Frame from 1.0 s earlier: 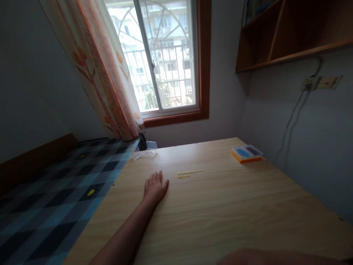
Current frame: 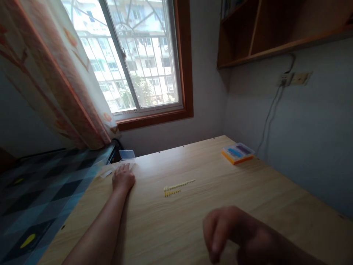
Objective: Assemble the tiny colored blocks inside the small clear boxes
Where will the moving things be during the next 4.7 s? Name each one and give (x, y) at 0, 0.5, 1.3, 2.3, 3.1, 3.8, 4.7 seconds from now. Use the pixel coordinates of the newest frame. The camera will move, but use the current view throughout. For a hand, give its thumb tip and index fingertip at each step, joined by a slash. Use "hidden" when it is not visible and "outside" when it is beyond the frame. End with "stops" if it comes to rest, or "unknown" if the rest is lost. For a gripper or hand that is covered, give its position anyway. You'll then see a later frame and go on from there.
small clear hinged box: (127, 158) (129, 159) (175, 210) (187, 224) (191, 224) (193, 233) (192, 231)
left hand: (129, 173)/(129, 164) (131, 168)/(131, 168) (188, 235)/(185, 241) (209, 251)/(204, 254) (199, 263)/(210, 247) (157, 188)/(161, 185) (159, 192)/(160, 191)
right hand: outside/(209, 259) (222, 258)/outside (212, 209)/(205, 207) (198, 218)/(190, 210) (196, 224)/(188, 226) (198, 240)/(187, 227) (198, 241)/(187, 227)

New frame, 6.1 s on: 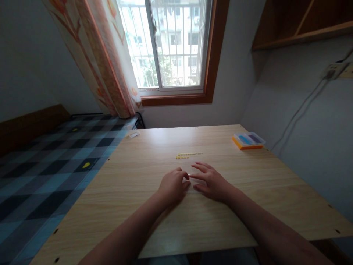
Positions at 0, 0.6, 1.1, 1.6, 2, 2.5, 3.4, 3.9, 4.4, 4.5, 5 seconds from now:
left hand: (187, 181)/(188, 180) (190, 196)/(192, 173) (188, 196)/(192, 178) (187, 201)/(189, 180) (188, 201)/(189, 183) (189, 201)/(189, 183) (189, 201)/(190, 182) (189, 200)/(190, 181) stops
right hand: (196, 186)/(189, 178) (198, 189)/(191, 183) (197, 191)/(190, 187) (195, 192)/(190, 190) (189, 190)/(189, 189) (189, 188)/(188, 189) (189, 186)/(189, 190) (193, 157)/(190, 157) (184, 151)/(179, 154) (185, 151)/(179, 154) (181, 150)/(180, 150)

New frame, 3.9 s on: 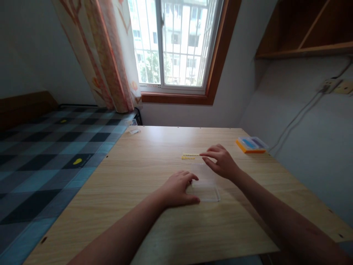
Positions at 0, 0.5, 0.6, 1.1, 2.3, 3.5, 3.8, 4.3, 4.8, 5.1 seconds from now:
tiny pale yellow block: (184, 155) (184, 155) (184, 155) (184, 152) (210, 155) (195, 184) stops
right hand: (203, 158)/(199, 157) (189, 151)/(184, 154) (189, 151)/(183, 154) (185, 150)/(184, 150) (209, 159)/(207, 157) (200, 189)/(201, 192) stops

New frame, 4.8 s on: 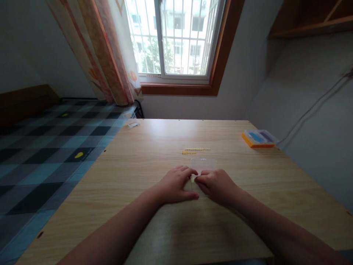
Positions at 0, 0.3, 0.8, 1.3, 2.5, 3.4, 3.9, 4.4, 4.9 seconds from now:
tiny pale yellow block: (185, 149) (185, 149) (185, 149) (184, 149) (204, 180) (194, 183) stops
right hand: (199, 184)/(202, 188) (199, 184)/(202, 187) (192, 144)/(190, 144) (185, 148)/(185, 149) (209, 180)/(207, 184) (199, 185)/(200, 189) (199, 189)/(204, 193) stops

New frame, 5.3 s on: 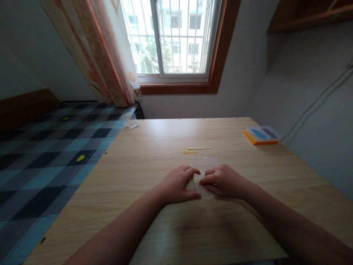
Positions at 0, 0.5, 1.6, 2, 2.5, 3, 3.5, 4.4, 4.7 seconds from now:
tiny pale yellow block: (189, 149) (189, 149) (189, 149) (189, 149) (189, 149) (189, 149) (186, 145) (214, 167) (204, 180)
right hand: (205, 186)/(205, 190) (202, 184)/(206, 188) (201, 184)/(205, 188) (201, 184)/(206, 188) (203, 148)/(202, 150) (190, 147)/(188, 148) (188, 144)/(186, 145) (215, 166)/(212, 168) (209, 182)/(206, 186)

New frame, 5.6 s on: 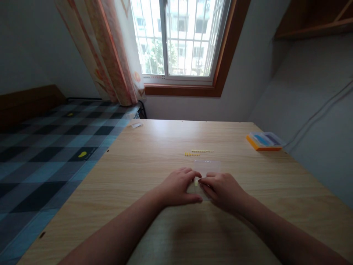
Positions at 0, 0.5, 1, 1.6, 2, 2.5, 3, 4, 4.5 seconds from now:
tiny pale yellow block: (192, 151) (192, 151) (192, 151) (192, 151) (192, 151) (192, 151) (192, 151) (206, 185) (205, 185)
right hand: (204, 185)/(202, 189) (205, 186)/(203, 191) (205, 186)/(205, 192) (204, 186)/(205, 191) (208, 182)/(205, 184) (200, 146)/(197, 146) (194, 151)/(193, 151) (212, 188)/(208, 192) (209, 187)/(206, 191)

